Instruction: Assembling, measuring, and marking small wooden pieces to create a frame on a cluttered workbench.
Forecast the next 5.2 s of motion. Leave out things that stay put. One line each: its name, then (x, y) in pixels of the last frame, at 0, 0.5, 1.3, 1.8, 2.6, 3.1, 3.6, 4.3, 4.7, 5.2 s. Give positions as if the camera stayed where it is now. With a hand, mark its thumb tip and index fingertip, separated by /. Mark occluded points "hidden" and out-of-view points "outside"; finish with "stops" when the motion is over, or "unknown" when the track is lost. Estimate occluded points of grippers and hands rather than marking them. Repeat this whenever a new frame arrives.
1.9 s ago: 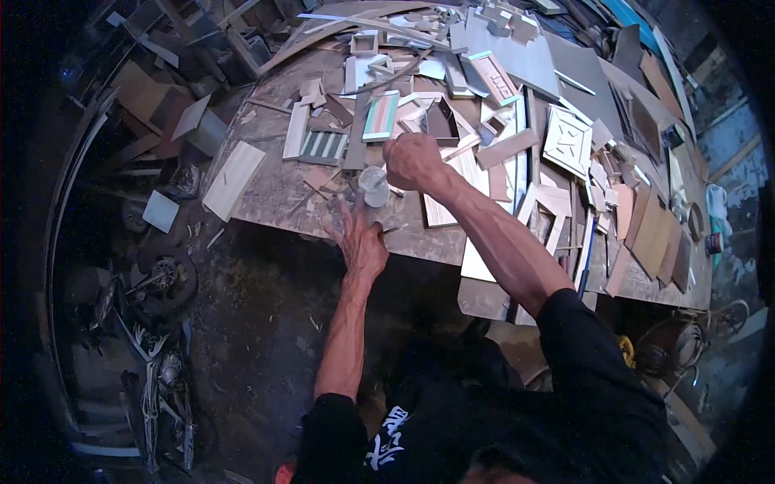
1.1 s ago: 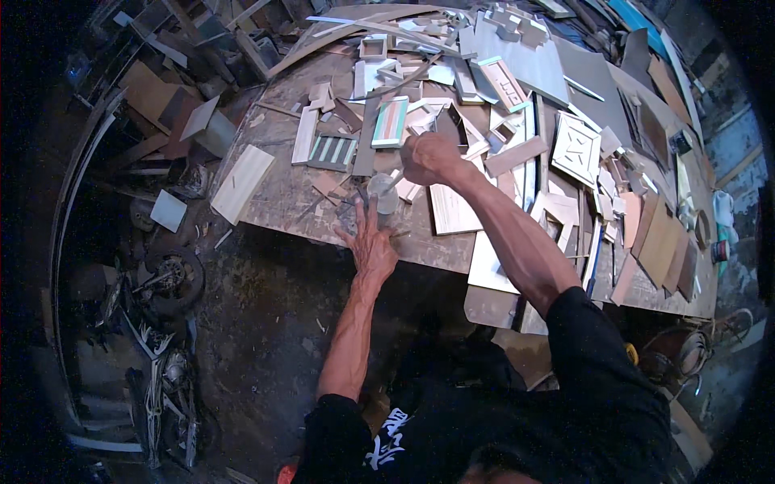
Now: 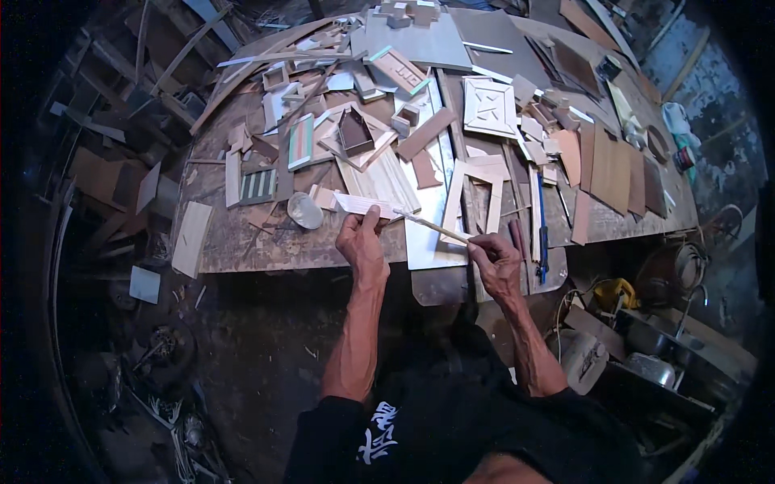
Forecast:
thin wooden glue stick: (435, 227) (454, 220) (436, 241) (439, 241) (344, 197) hidden hidden hidden hidden hidden
trapezoid mitered wood piece: (367, 206) (372, 212) (373, 215) (374, 215) (355, 258) (343, 276) (353, 264) (461, 266) (462, 244) (459, 244)
left hand: (373, 209)/(374, 211) (379, 213)/(378, 213) (380, 216)/(380, 218) (378, 215)/(378, 218) (360, 260)/(361, 262) (345, 280)/(346, 284) (359, 272)/(358, 267) (460, 283)/(461, 259) (431, 235)/(431, 231) (441, 239)/(439, 231)
right hand: (473, 247)/(472, 244) (485, 251)/(485, 250) (472, 264)/(472, 261) (474, 263)/(476, 261) (388, 200)/(386, 194) (294, 194)/(298, 191) (322, 183)/(327, 166) (476, 289)/(474, 280) (489, 261)/(488, 249) (479, 258)/(480, 248)

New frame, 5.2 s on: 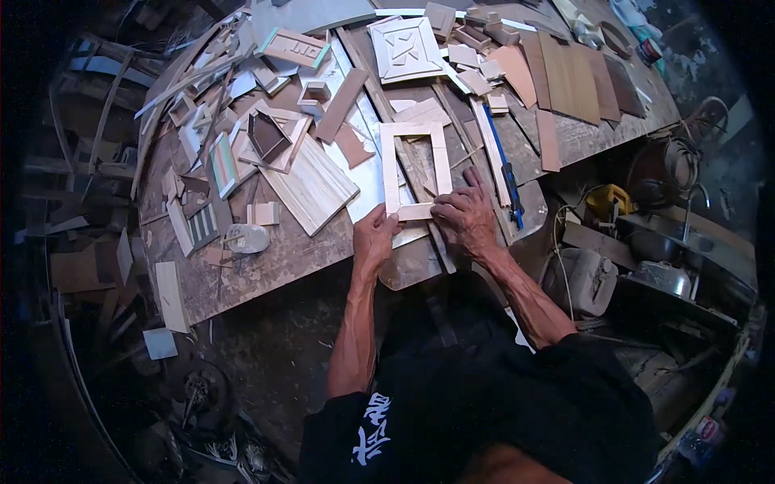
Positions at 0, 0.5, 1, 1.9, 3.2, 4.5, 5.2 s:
trapezoid mitered wood piece: (414, 212) (422, 210) (429, 205) (426, 221) stops
rectangular wooden frame: (415, 169) (417, 169) (430, 157) (430, 178) (428, 175) (446, 168) (440, 157)
left hand: (392, 213)/(390, 203) (395, 214)/(395, 209) (398, 208)/(398, 202) (408, 237)/(378, 210) (430, 230)/(416, 204) (408, 217)/(410, 207) (397, 216)/(406, 216)
right hand: (440, 221)/(437, 211) (455, 222)/(465, 185) (456, 213)/(462, 185) (449, 229)/(455, 198) (445, 220)/(451, 198) (453, 208)/(454, 205) (456, 212)/(451, 212)

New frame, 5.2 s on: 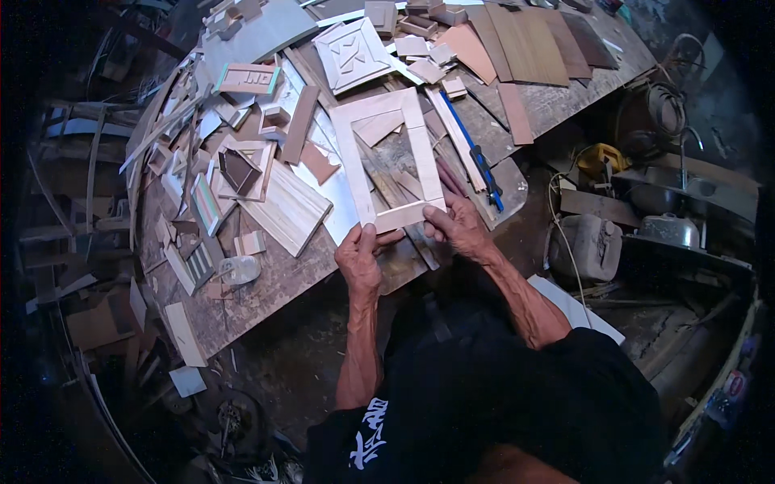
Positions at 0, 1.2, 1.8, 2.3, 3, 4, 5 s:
trapezoid mitered wood piece: (401, 218) (393, 226) (370, 234) (391, 234) (390, 165) (375, 144) (373, 143)
rectangular wooden frame: (389, 160) (387, 170) (396, 183) (437, 247) (412, 214) (395, 185) (392, 183)
straight flat wood strip: hidden (442, 207) (442, 207) hidden hidden (451, 193) (406, 225)
left hand: (368, 224)/(379, 221) (372, 225)/(372, 217) (345, 217)/(357, 212) (396, 220)/(403, 230) (378, 198)/(372, 192) (374, 210)/(384, 208) (370, 228)/(380, 226)
right hand: (427, 208)/(422, 209) (412, 215)/(408, 224) (401, 245)/(397, 248) (389, 217)/(393, 206) (417, 146)/(422, 163) (464, 216)/(473, 200) (444, 224)/(435, 214)

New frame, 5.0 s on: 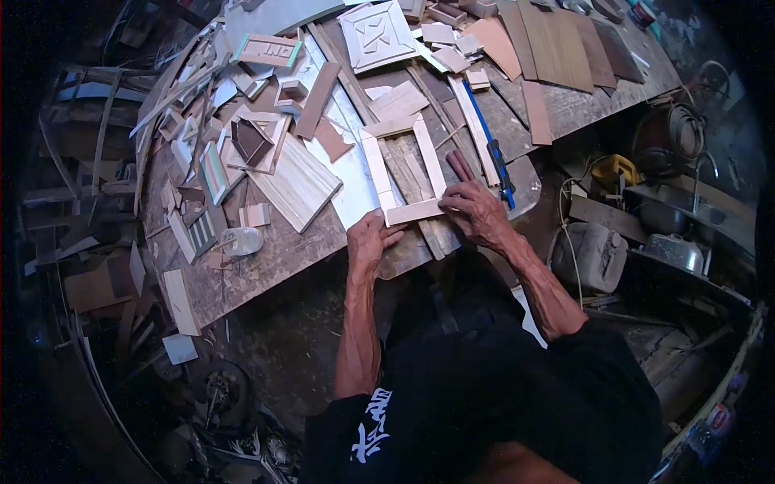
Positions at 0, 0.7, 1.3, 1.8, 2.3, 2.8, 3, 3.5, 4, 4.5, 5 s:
trapezoid mitered wood piece: (390, 126) (390, 126) (390, 126) (390, 126) (393, 123) (395, 125) (394, 124) (391, 108) (392, 97) (397, 113) (398, 117)
rectangular wooden frame: (403, 168) (403, 168) (403, 168) (403, 168) (411, 168) (412, 170) (412, 169) (409, 158) (410, 150) (413, 161) (415, 164)
straight flat wood strip: (415, 212) (425, 210) (424, 209) (425, 208) (435, 204) stops
left hand: (378, 211)/(388, 210) (391, 214)/(393, 215) (387, 209)/(392, 213) (391, 214)/(394, 212) (393, 212)/(396, 212) stops
right hand: (453, 215)/(446, 204) (467, 214)/(464, 195) (460, 213)/(456, 190) (459, 214)/(457, 189) (463, 213)/(462, 176) (463, 213)/(458, 185) (463, 214)/(457, 186) (472, 201)/(460, 179) (473, 190)/(459, 182) (463, 211)/(459, 180) (462, 209)/(457, 184)

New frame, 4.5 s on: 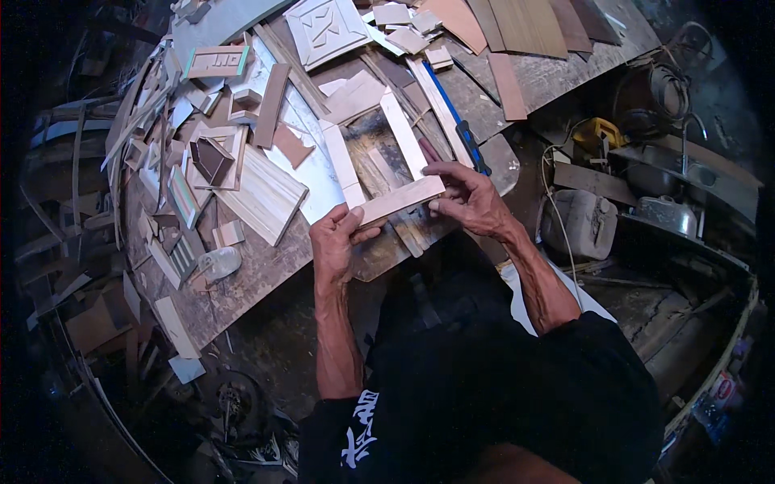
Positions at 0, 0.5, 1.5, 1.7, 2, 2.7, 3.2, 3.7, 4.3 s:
trapezoid mitered wood piece: (355, 106) (356, 110) (368, 59) (379, 53) (386, 68) (383, 105) (398, 116) (400, 115) hidden
rectangular wooden frame: (378, 155) (379, 158) (385, 126) (391, 120) (391, 123) (377, 152) (390, 163) (391, 162) (433, 176)
straight flat wood strip: (401, 200) (400, 200) (407, 194) (409, 191) (402, 185) (377, 197) (389, 201) (397, 200) (436, 215)
black pen: (477, 83) (477, 83) (477, 83) (477, 83) (477, 83) (477, 83) (477, 83) (502, 61) (469, 142)
right hand: (436, 204)/(428, 170) (435, 201)/(427, 175) (433, 189)/(446, 144) (434, 190)/(443, 147) (433, 184)/(442, 153) (494, 147)/(499, 147) (485, 102)/(493, 91) (500, 78)/(505, 79) (437, 159)/(429, 155)

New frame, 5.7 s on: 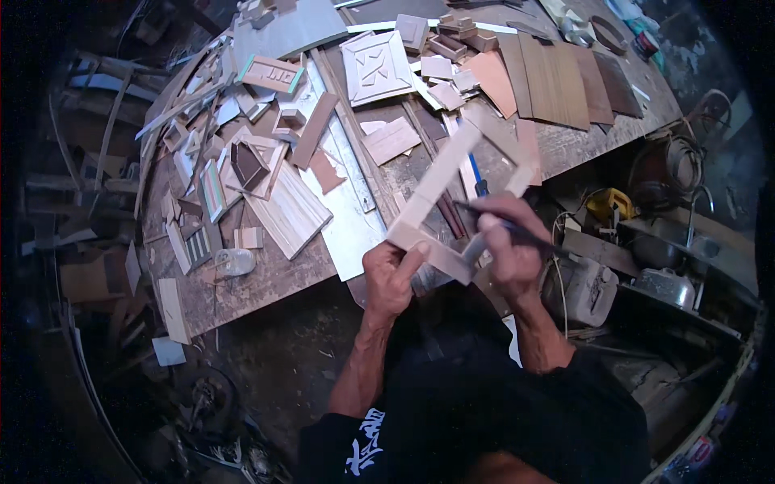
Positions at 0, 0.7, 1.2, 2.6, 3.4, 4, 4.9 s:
trapezoid mitered wood piece: (499, 133) (423, 76) (423, 79) (407, 79) (473, 109) (417, 74) (421, 80)
rectangular wooden frame: (466, 194) (424, 152) (422, 154) (402, 154) (437, 181) (402, 159) (408, 162)
straight flat wood strip: (431, 252) (416, 234) (414, 234) (401, 237) (409, 264) (392, 256) (393, 251)
black pen: (515, 232) (463, 278) (461, 275) (506, 262) (528, 271) (511, 269) (508, 263)
left hand: (424, 245)/(427, 240) (404, 244)/(412, 230) (404, 244)/(410, 231) (378, 242)/(376, 218) (388, 280)/(376, 251) (372, 267)/(366, 241) (371, 257)/(371, 239)
right hand: (487, 220)/(478, 206) (427, 253)/(431, 246) (421, 250)/(427, 243) (463, 246)/(471, 240) (482, 266)/(491, 257) (465, 259)/(473, 250) (463, 254)/(470, 247)

